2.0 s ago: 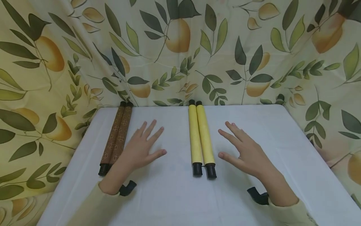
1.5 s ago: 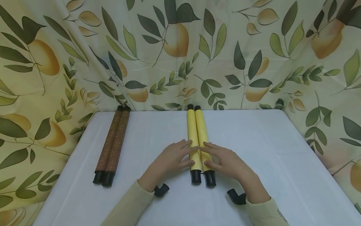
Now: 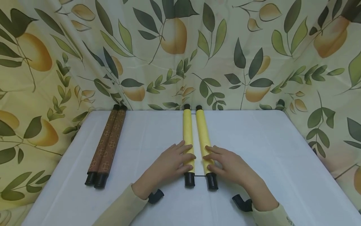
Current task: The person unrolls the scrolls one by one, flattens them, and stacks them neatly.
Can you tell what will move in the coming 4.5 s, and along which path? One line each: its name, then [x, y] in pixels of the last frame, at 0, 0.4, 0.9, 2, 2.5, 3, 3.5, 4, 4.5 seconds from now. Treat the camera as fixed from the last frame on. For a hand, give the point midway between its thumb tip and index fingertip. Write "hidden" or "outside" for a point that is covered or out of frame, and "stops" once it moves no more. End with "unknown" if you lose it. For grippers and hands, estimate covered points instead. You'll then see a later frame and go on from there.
left hand: [200, 163] [200, 163] [199, 163] [196, 162] [192, 162] [192, 159] [192, 158] [189, 156] [186, 154]
right hand: [212, 163] [213, 163] [215, 162] [222, 162] [223, 163] [225, 161] [228, 159] [230, 159] [233, 157]

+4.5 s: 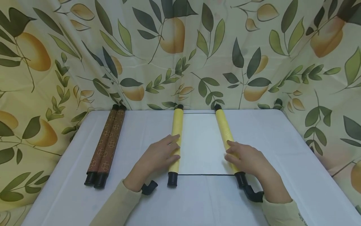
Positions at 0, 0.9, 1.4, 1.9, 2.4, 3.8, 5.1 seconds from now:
left hand: [185, 153] [183, 151] [182, 153] [180, 155] [178, 155] [170, 153] [162, 151]
right hand: [232, 155] [237, 161] [239, 161] [240, 161] [243, 159] [253, 160] [263, 155]

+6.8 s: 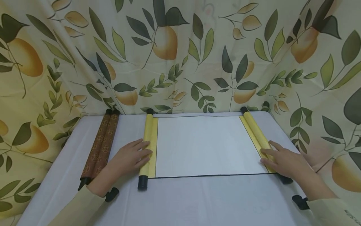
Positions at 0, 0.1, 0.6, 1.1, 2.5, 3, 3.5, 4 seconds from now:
yellow scroll with black end caps: [205, 144] [204, 145] [196, 145] stops
brown patterned scroll with black end caps: [102, 147] [102, 147] [102, 147] [102, 147] [150, 138] [175, 134] [178, 135] [180, 135]
left hand: [157, 156] [157, 156] [121, 145] [100, 151] [155, 134] [181, 134] stops
right hand: [265, 156] [264, 154] [219, 144] [147, 143] [158, 142] [185, 136] [190, 136] [193, 135]

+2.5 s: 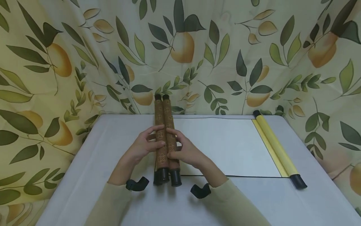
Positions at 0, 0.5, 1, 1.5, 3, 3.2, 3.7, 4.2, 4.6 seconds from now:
brown patterned scroll with black end caps: [165, 137] [189, 134] [192, 135] [194, 135] [194, 137] [195, 138] [199, 139] stops
left hand: [170, 133] [195, 134] [195, 134] [194, 134] [188, 132] [188, 133] [190, 134] [189, 133] [187, 132]
right hand: [173, 141] [199, 136] [203, 136] [206, 136] [212, 133] [213, 135] [217, 136] stops

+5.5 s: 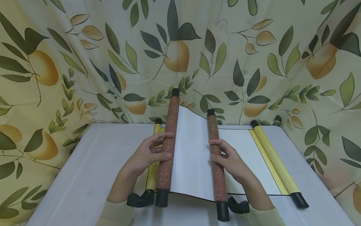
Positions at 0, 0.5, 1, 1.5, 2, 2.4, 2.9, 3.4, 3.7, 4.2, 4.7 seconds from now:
brown patterned scroll with black end caps: [192, 151] [192, 151] [192, 151] [192, 150] [190, 150] [190, 149] [188, 149] stops
left hand: [179, 145] [178, 144] [176, 144] [174, 143] [173, 142] [171, 142] [168, 140] [166, 140] [165, 139] [163, 138] [162, 139]

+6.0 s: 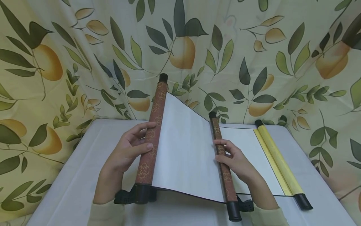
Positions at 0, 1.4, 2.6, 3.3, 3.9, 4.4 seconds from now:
brown patterned scroll with black end caps: [188, 146] [185, 145] [182, 143] [179, 142] [180, 143] [192, 153]
left hand: [161, 135] [155, 133] [148, 130] [143, 127] [143, 128] [157, 140]
right hand: [220, 149] [222, 148] [222, 148] [221, 148] [224, 148] [239, 148]

